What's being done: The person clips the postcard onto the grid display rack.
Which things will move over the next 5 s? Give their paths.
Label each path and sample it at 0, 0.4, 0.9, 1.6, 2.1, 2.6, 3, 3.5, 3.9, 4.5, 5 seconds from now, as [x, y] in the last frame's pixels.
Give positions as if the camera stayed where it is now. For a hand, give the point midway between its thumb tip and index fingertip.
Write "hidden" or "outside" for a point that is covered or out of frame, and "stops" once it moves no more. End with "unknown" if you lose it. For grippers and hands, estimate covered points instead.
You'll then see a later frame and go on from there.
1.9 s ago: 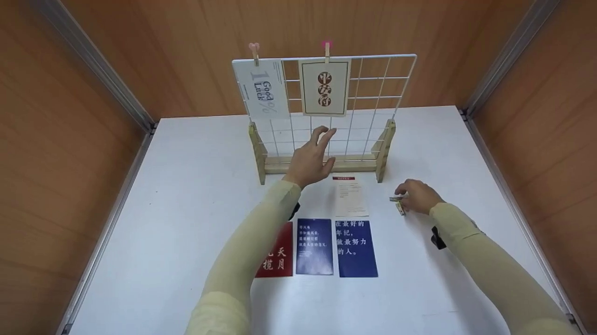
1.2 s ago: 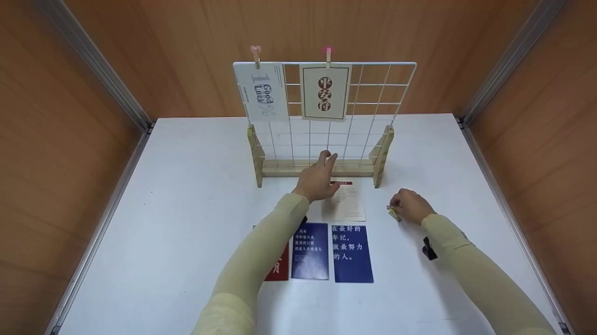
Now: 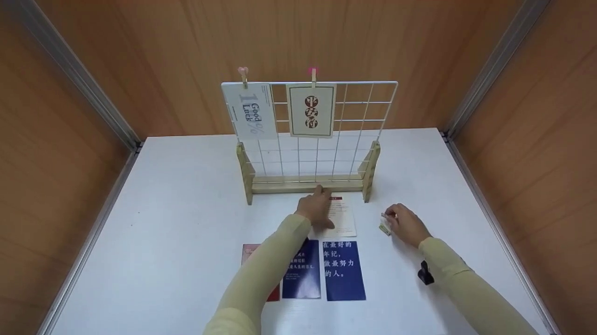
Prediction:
white postcard with red header: [340, 217] [342, 218] [341, 216] [342, 215] [342, 211] [341, 209] [343, 205] [347, 199] [354, 182] [367, 141] [371, 123]
wooden clothespin with orange decoration: [385, 216] [384, 216] [387, 215] [388, 218] [388, 218] [389, 220] [389, 221] [391, 223] [394, 222] stops
left hand: [328, 210] [330, 211] [333, 208] [328, 191] [331, 192] [333, 191] [335, 188] [339, 183] [345, 168] [356, 127] [358, 107]
right hand: [383, 216] [381, 215] [382, 216] [382, 218] [381, 218] [384, 217] [385, 218] [387, 220] [391, 220] stops

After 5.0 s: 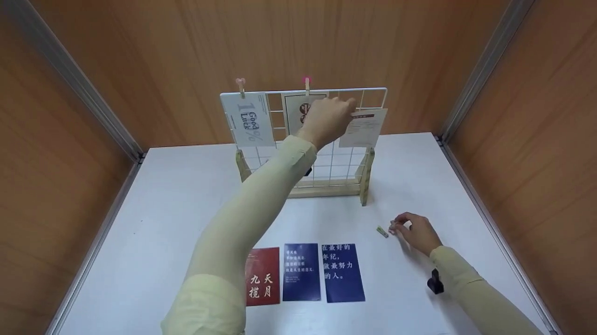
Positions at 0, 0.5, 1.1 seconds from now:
wooden clothespin with orange decoration: [394, 223] [394, 222] [396, 200]
left hand: [351, 113] [349, 99] [347, 94]
right hand: [391, 224] [391, 222] [393, 199]

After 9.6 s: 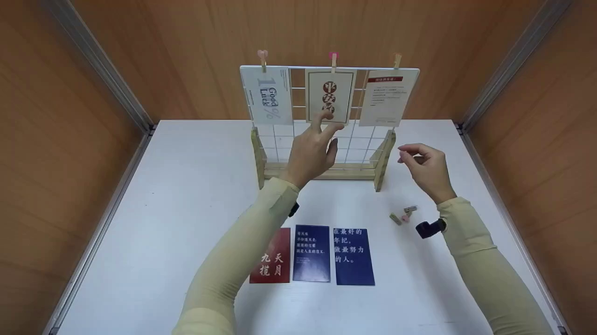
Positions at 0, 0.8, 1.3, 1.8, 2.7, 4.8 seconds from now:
left hand: [335, 132] [317, 157] [283, 167] [269, 184] [267, 232] [261, 235]
right hand: [396, 152] [396, 183] [390, 204] [385, 213] [383, 212] [381, 216]

